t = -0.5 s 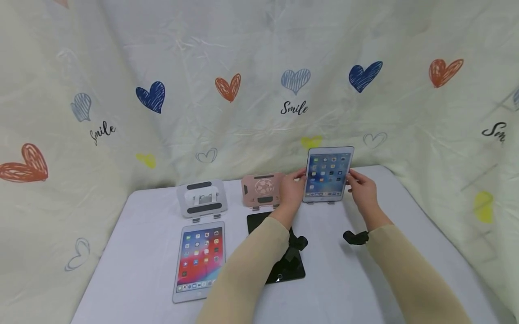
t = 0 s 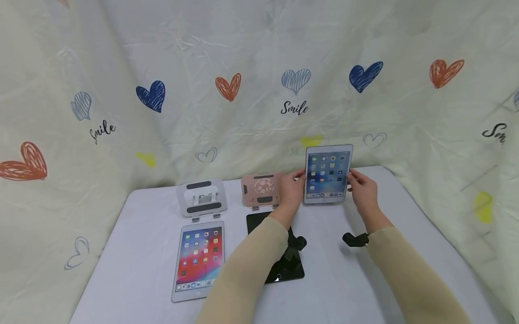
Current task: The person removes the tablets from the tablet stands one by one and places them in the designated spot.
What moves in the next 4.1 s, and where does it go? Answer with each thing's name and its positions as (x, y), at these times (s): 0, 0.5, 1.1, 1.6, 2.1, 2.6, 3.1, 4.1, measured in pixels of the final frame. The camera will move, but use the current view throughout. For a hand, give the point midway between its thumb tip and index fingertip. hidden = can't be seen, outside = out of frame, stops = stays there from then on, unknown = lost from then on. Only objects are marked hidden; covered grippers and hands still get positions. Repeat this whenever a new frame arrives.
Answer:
white tablet with blue screen: (328, 175) (326, 178) (327, 189) (327, 203) (330, 215) (334, 224) (338, 234) (340, 239)
left hand: (313, 172) (312, 174) (312, 184) (311, 197) (313, 210) (318, 222) (327, 238) (324, 239)
right hand: (358, 171) (357, 172) (357, 181) (354, 194) (355, 204) (358, 214) (361, 225) (364, 229)

